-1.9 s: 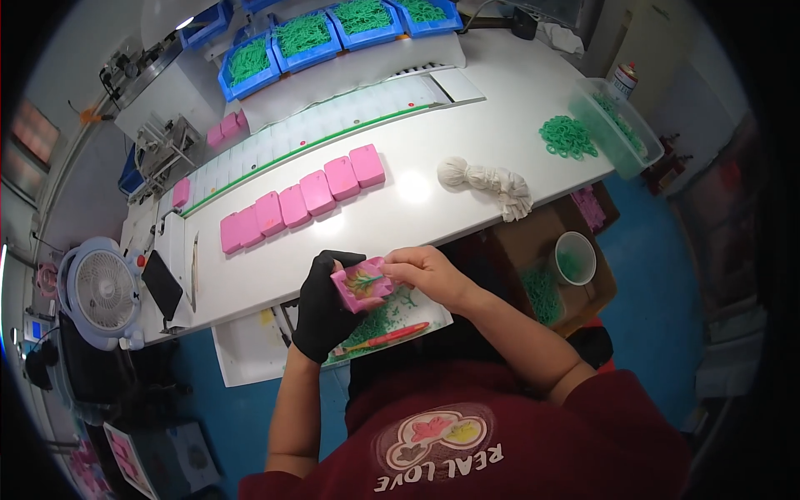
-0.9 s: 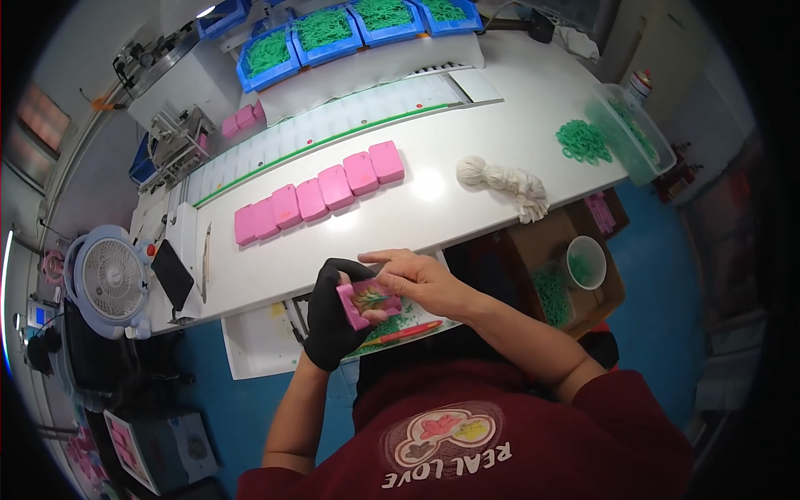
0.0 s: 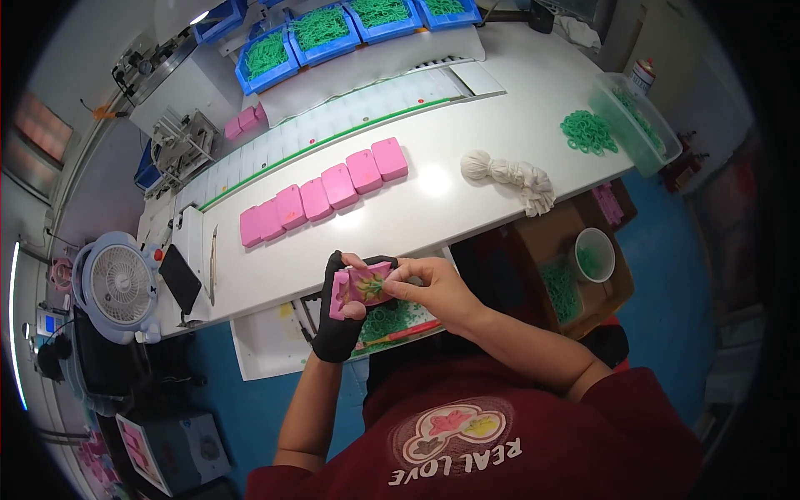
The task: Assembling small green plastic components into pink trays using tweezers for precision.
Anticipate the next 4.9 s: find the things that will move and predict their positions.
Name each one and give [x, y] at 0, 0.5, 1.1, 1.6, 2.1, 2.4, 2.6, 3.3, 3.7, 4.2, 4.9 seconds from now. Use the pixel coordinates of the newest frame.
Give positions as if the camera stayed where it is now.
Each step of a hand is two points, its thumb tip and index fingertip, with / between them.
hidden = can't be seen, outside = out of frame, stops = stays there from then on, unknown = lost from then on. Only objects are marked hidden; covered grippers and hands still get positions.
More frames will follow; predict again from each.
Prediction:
pink rubber mold: [359, 289] [361, 288] [363, 285] [346, 249] stops
small green branched piece: [372, 286] [375, 286] [376, 282] [392, 261] [384, 287] stops
left hand: [349, 316]/[358, 266] [361, 309]/[363, 263] [384, 302]/[361, 262] [388, 282]/[326, 234] [382, 295]/[376, 284] [381, 295]/[375, 283] unknown
right hand: [385, 289]/[384, 291] [390, 287]/[388, 286] [388, 285]/[385, 285] [411, 262]/[410, 257] [398, 289]/[403, 284] stops

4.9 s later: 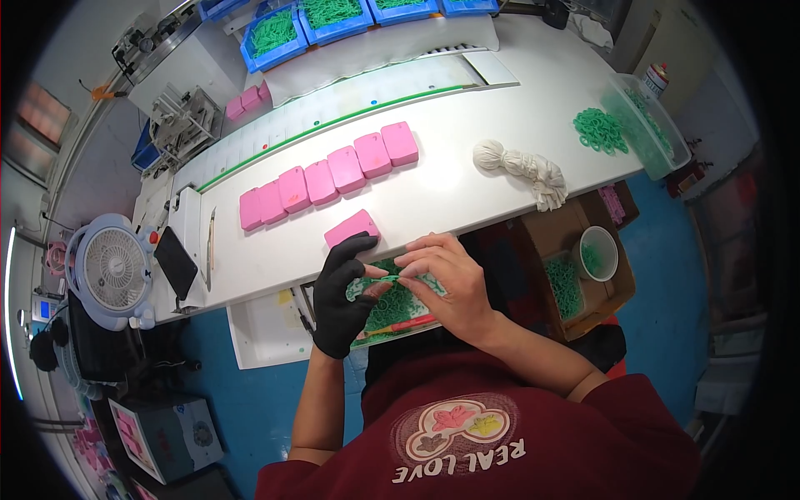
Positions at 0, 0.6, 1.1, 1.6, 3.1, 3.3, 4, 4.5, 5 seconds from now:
small green branched piece: [392, 279] [393, 279] [395, 287] [396, 294] [398, 301] [395, 299] [402, 301] [399, 295] [405, 224]
left hand: [390, 288]/[382, 273] [391, 287]/[383, 273] [395, 296]/[388, 281] [399, 304]/[393, 290] [399, 311]/[395, 295] [405, 313]/[394, 289] [400, 310]/[396, 298] [400, 310]/[388, 291] [367, 253]/[347, 213]

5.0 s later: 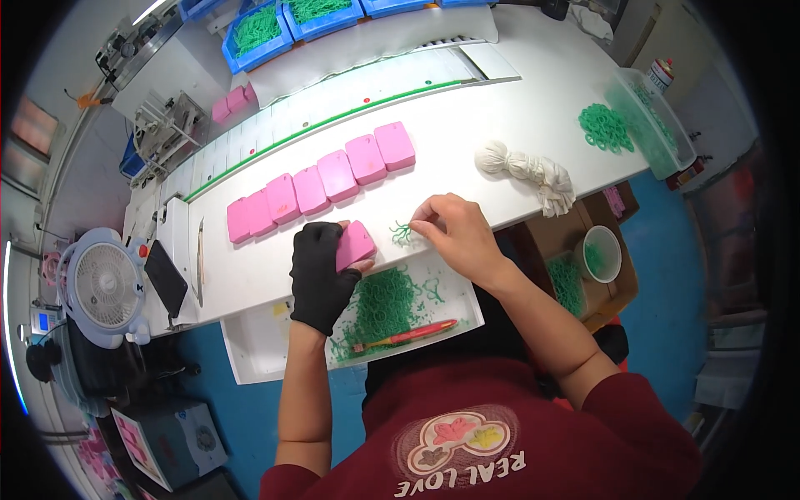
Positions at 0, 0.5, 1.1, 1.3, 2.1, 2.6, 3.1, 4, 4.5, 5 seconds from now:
pink rubber mold: [352, 246] [377, 300] [381, 308] [382, 308] [381, 307] [382, 307] [375, 311] [367, 319] stops
left hand: [362, 263]/[339, 222] [404, 325]/[350, 288] [409, 332]/[354, 297] [409, 331]/[355, 298] [409, 328]/[356, 298] [404, 325]/[354, 299] [395, 317]/[351, 293] [278, 323]/[367, 284] [323, 333]/[382, 288] [293, 319]/[372, 285]
right hand: [413, 225]/[420, 217] [399, 273]/[396, 292] [406, 279]/[393, 294] [408, 279]/[392, 291] [407, 278]/[391, 290] [407, 276]/[390, 292] [399, 288]/[390, 300] [406, 317]/[401, 306] [398, 313]/[397, 308] [396, 314]/[393, 311]

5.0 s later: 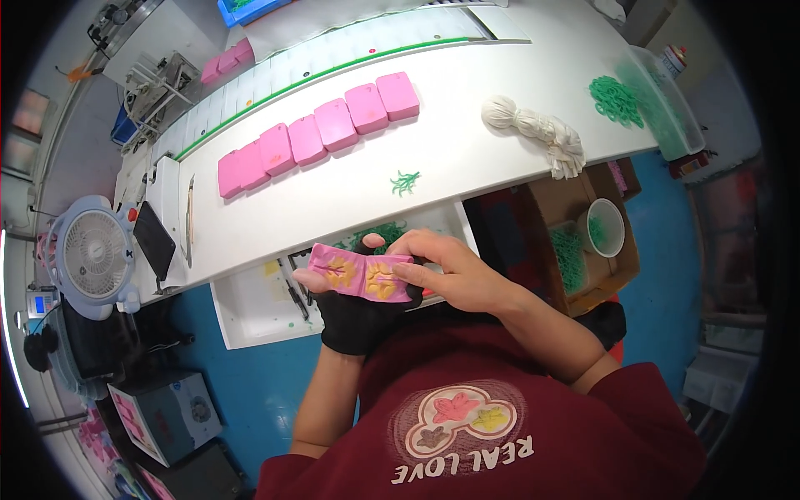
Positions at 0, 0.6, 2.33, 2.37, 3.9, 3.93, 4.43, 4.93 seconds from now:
pink rubber mold: [361, 274] [384, 284] [312, 211] stops
small green branched piece: [404, 182] [404, 182] [384, 231] [380, 239] [381, 270] [379, 269] [394, 272] [341, 288]
left hand: [283, 278]/[368, 242] [393, 304]/[376, 242] [377, 257]/[359, 236] [382, 258]/[362, 235] [377, 276]/[377, 267] [377, 278]/[376, 269] [389, 276]/[388, 267] [340, 293]/[339, 283]
right hand: [394, 273]/[391, 271] [394, 271]/[399, 274] [412, 223]/[414, 213] [410, 235]/[412, 225] [393, 194]/[392, 187] [389, 191]/[388, 183] [269, 212]/[253, 206] [214, 226]/[209, 226]

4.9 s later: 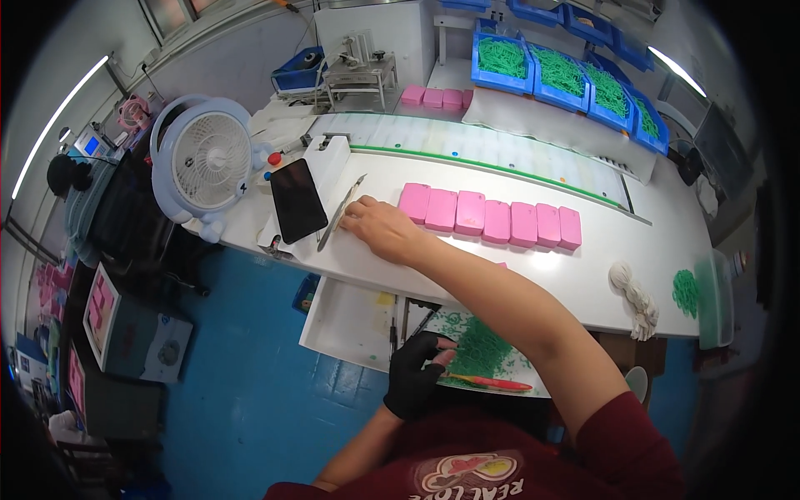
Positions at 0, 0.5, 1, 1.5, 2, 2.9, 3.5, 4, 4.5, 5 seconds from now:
small green branched piece: [454, 351] [453, 349] [494, 353] [507, 370] stops
thin wooden toothpick: hidden hidden [560, 318] [551, 367] [533, 367] [542, 366] [537, 362] [538, 364] [539, 366] [533, 367]
left hand: [450, 355]/[451, 347] [450, 353]/[453, 346] [487, 358]/[490, 350] [501, 371]/[504, 365] [501, 369]/[504, 363] [499, 371]/[502, 366] [498, 370]/[504, 359] [504, 373]/[506, 365] stops
right hand: [358, 231]/[351, 227] [375, 235]/[372, 231] [545, 342]/[550, 301] [549, 370]/[555, 361] [530, 371]/[539, 366] [536, 368]/[544, 365] [537, 369]/[544, 362] unknown

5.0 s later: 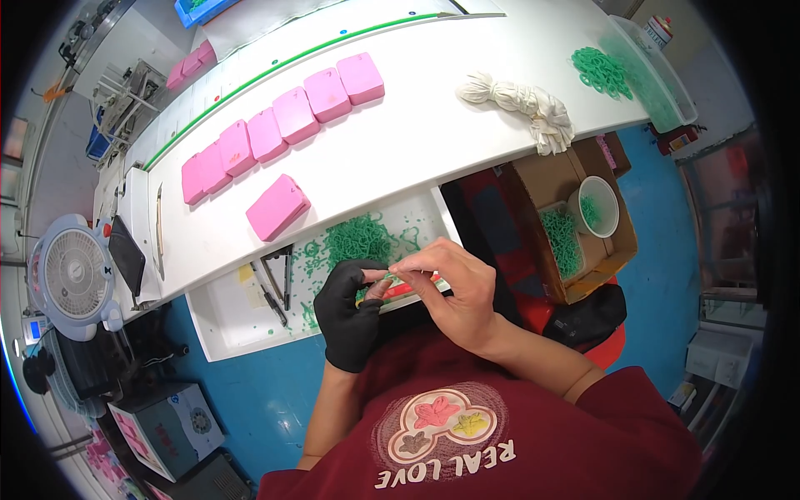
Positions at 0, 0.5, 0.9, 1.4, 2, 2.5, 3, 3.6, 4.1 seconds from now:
left hand: [386, 281]/[383, 274] [387, 282]/[382, 277] [388, 283]/[382, 279] [381, 282]/[376, 277] [390, 288]/[377, 272] [393, 287]/[371, 260] [382, 287]/[375, 277] [383, 287]/[377, 279] [393, 291]/[383, 277]

